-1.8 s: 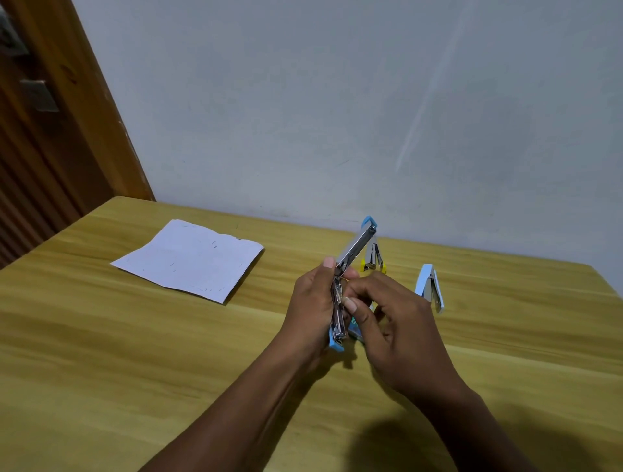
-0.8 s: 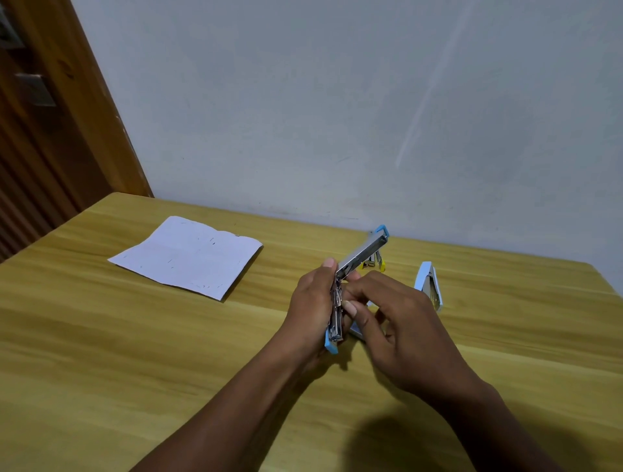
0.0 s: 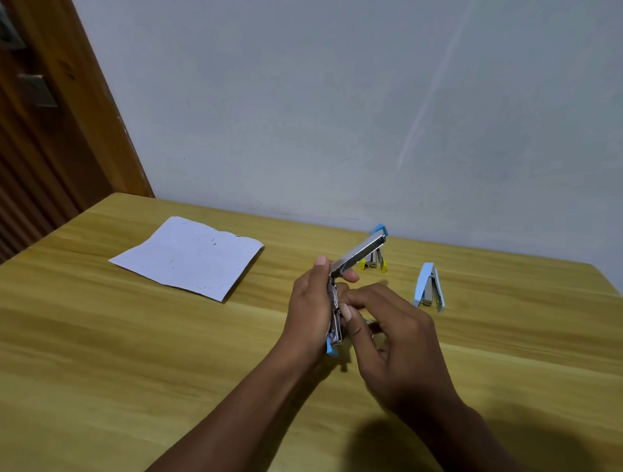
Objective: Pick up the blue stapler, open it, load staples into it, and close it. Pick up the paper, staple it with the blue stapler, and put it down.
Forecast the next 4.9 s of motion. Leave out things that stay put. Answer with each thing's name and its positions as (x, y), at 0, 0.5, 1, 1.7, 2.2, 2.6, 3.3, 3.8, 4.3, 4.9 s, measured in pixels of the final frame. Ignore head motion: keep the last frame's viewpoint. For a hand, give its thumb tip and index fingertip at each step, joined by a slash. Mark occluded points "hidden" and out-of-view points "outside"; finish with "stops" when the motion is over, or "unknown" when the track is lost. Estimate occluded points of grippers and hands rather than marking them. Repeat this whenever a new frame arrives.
metal stapler with blue tips: (337, 279) (334, 280) (336, 280) (325, 274) (317, 270) (327, 274) (353, 271) (357, 276) (360, 279) (384, 276)
left hand: (321, 254)/(353, 280) (325, 250)/(357, 268) (329, 255)/(353, 270) (316, 248)/(353, 264) (302, 243)/(329, 239) (300, 244)/(333, 258) (369, 283)/(350, 272) (368, 281)/(352, 276) (377, 289)/(363, 273) (364, 283)/(333, 239)
right hand: (350, 309)/(335, 301) (348, 300)/(342, 303) (334, 301)/(335, 306) (337, 306)/(323, 298) (306, 336)/(321, 289) (321, 318)/(323, 290) (387, 281)/(397, 260) (387, 274)/(382, 264) (389, 254)/(377, 257) (399, 250)/(398, 251)

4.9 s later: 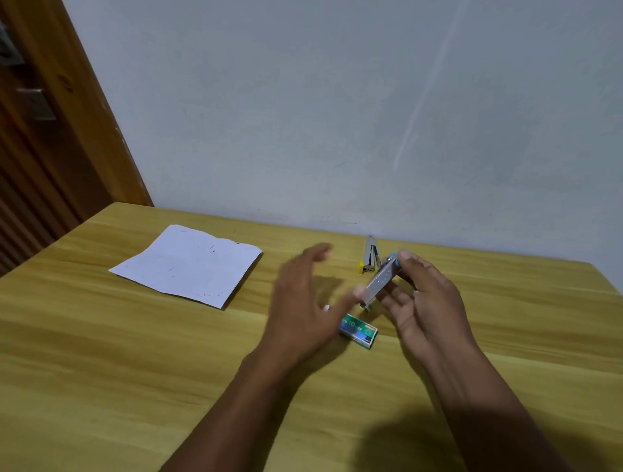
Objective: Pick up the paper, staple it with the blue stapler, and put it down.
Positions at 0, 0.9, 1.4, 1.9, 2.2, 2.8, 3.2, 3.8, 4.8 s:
metal stapler with blue tips: (382, 279) (399, 313) (379, 323) (383, 302) (397, 303) (376, 283) (379, 307) (409, 288) (383, 296)
white sheet of paper: (189, 264) (299, 266) (298, 267) (291, 266) (290, 271) (286, 250) (288, 255) (316, 278) (308, 247)
left hand: (361, 288)/(330, 244) (298, 284)/(266, 260) (305, 289)/(264, 258) (288, 288)/(262, 243) (273, 275)/(240, 241) (270, 272)/(273, 248) (271, 275)/(277, 251) (255, 260)/(272, 276) (317, 271)/(300, 242)
right hand: (396, 254)/(395, 254) (372, 276)/(358, 297) (363, 290)/(337, 312) (364, 304)/(371, 301) (390, 313)/(404, 305) (371, 287)/(366, 287) (365, 284)/(356, 293) (408, 249)/(387, 264) (375, 256)/(364, 284)

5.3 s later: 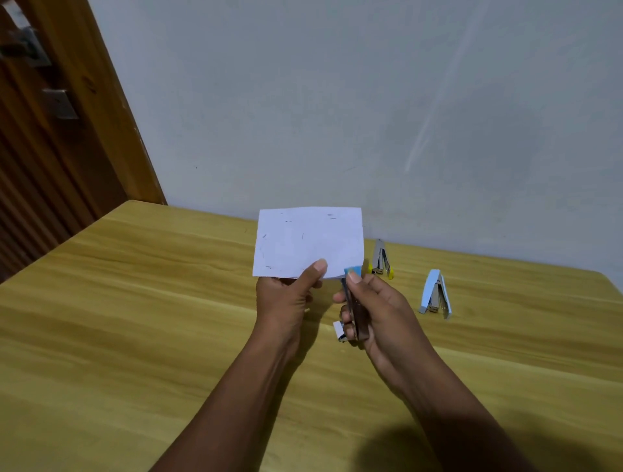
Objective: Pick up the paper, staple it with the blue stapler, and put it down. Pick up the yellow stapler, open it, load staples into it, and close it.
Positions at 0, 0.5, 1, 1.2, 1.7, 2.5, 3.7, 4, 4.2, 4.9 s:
metal stapler with blue tips: (354, 304) (345, 298) (346, 295) (345, 295) (342, 292) (357, 277) (345, 277) stops
white sheet of paper: (310, 241) (306, 237) (301, 233) (307, 233) (314, 234) (272, 260) (281, 273) stops
metal stapler with yellow tips: (380, 259) (380, 259) (380, 259) (380, 259) (380, 259) (380, 259) (370, 256) (338, 265) (332, 268) (336, 266)
left hand: (324, 264)/(311, 252) (319, 258)/(314, 247) (321, 258)/(305, 244) (327, 262)/(310, 246) (332, 261)/(303, 248) (282, 260)/(256, 264) (303, 261)/(286, 243) (343, 271)/(350, 278) (344, 275)/(348, 269) (330, 271)/(337, 296)
right hand: (347, 276)/(337, 282) (339, 273)/(333, 278) (341, 269)/(333, 276) (340, 267)/(330, 276) (335, 265)/(330, 275) (354, 279)/(365, 264) (390, 249)/(388, 263) (374, 259)/(361, 273) (366, 263)/(354, 278) (392, 258)/(391, 284)

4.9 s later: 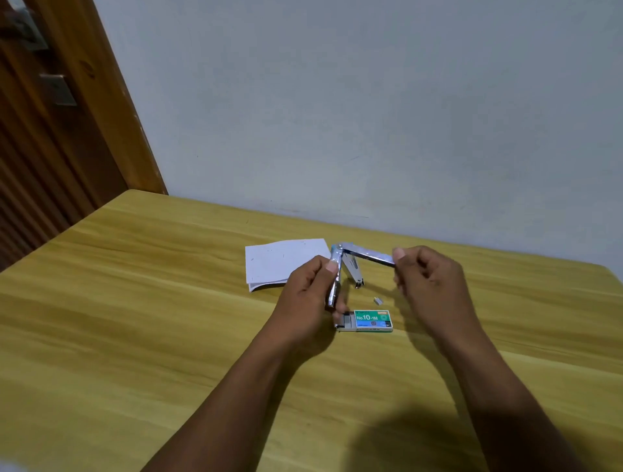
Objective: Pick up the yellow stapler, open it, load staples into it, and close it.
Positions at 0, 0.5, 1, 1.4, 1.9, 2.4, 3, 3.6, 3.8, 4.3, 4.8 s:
metal stapler with yellow tips: (343, 253) (351, 259) (320, 284) (335, 283) (340, 283) (344, 283) (340, 288) (357, 278) (364, 277) (354, 294) (351, 296)
left hand: (334, 261)/(340, 285) (324, 249)/(323, 242) (306, 247)/(318, 240) (341, 255)/(345, 247) (357, 273)/(363, 252) (363, 273)/(365, 258) (358, 275)/(350, 277) (345, 273)/(336, 281) (349, 285)/(349, 269) (359, 287)/(357, 279) (358, 284)/(357, 281)
right hand: (396, 248)/(395, 274) (409, 255)/(399, 285) (354, 291)/(354, 307) (362, 241)/(357, 230) (373, 248)/(365, 237) (371, 253)/(365, 244) (366, 258)/(358, 248) (376, 254)/(370, 251) (390, 250)/(384, 244) (393, 247)/(389, 234) (387, 248)/(385, 235)

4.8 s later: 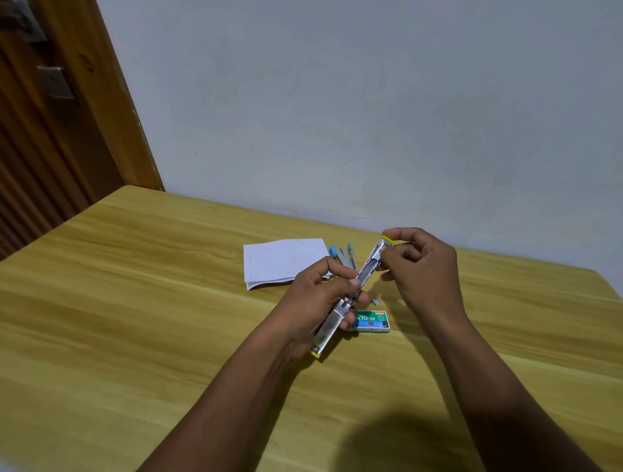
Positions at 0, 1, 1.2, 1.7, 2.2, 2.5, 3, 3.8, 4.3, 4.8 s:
metal stapler with yellow tips: (350, 296) (377, 268) (377, 268) (375, 260) (348, 250) (347, 250) (323, 262) (311, 267) stops
green and blue staple box: (367, 321) (367, 321) (367, 321) (367, 321) (367, 321) (367, 321) (364, 323) (346, 319) (350, 325) (357, 333)
left hand: (356, 285)/(355, 281) (361, 276)/(364, 270) (359, 272)/(364, 269) (359, 267)/(359, 258) (344, 255)/(343, 250) (343, 254)/(342, 250) (323, 247)/(321, 249) (313, 247)/(313, 248) stops
right hand: (385, 250)/(383, 236) (376, 263)/(355, 256) (376, 265)/(357, 254) (401, 256)/(374, 254) (407, 228)/(362, 257) (406, 236)/(380, 250) (345, 319)/(338, 319) (333, 311)/(341, 309) (335, 319)/(336, 312) (343, 325)/(345, 313)

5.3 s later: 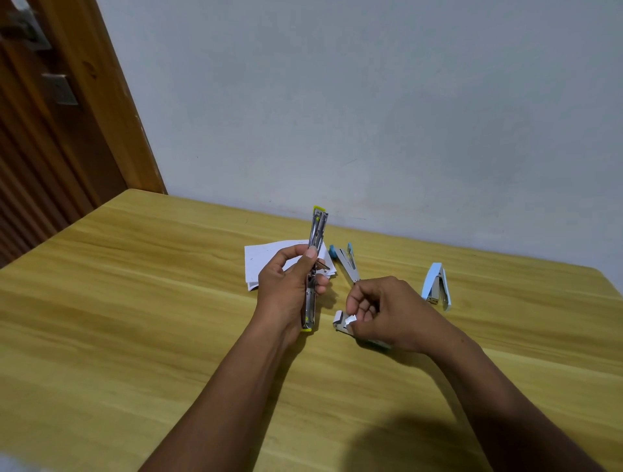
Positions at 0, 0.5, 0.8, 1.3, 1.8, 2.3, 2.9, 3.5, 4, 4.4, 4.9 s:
metal stapler with yellow tips: (313, 270) (314, 270) (314, 270) (314, 271) (316, 273) (340, 305) (350, 315) (351, 315) (351, 315) (350, 313) (347, 308)
green and blue staple box: (358, 332) (364, 332) (365, 333) (366, 334) (372, 334) stops
strip of staples: (350, 319) (349, 318) (348, 318) (353, 322) (360, 296) (367, 268) (369, 296) (370, 298) (370, 299) (369, 297) hidden
left hand: (317, 249)/(315, 249) (318, 250)/(316, 250) (318, 250)/(316, 250) (318, 251)/(316, 250) (319, 252)/(320, 253) (352, 280)/(359, 289) (360, 295)/(370, 305) (362, 297)/(369, 308) (363, 298)/(371, 308) (360, 294)/(366, 303) (356, 289)/(359, 302)
right hand: (354, 330)/(349, 319) (352, 317)/(345, 314) (348, 318)/(345, 316) (351, 328)/(352, 322) (354, 307)/(366, 306) (367, 272)/(366, 266) (370, 291)/(372, 291) (373, 295)/(373, 294) (375, 296)/(374, 294) (385, 290)/(370, 280) (389, 311)/(363, 295)

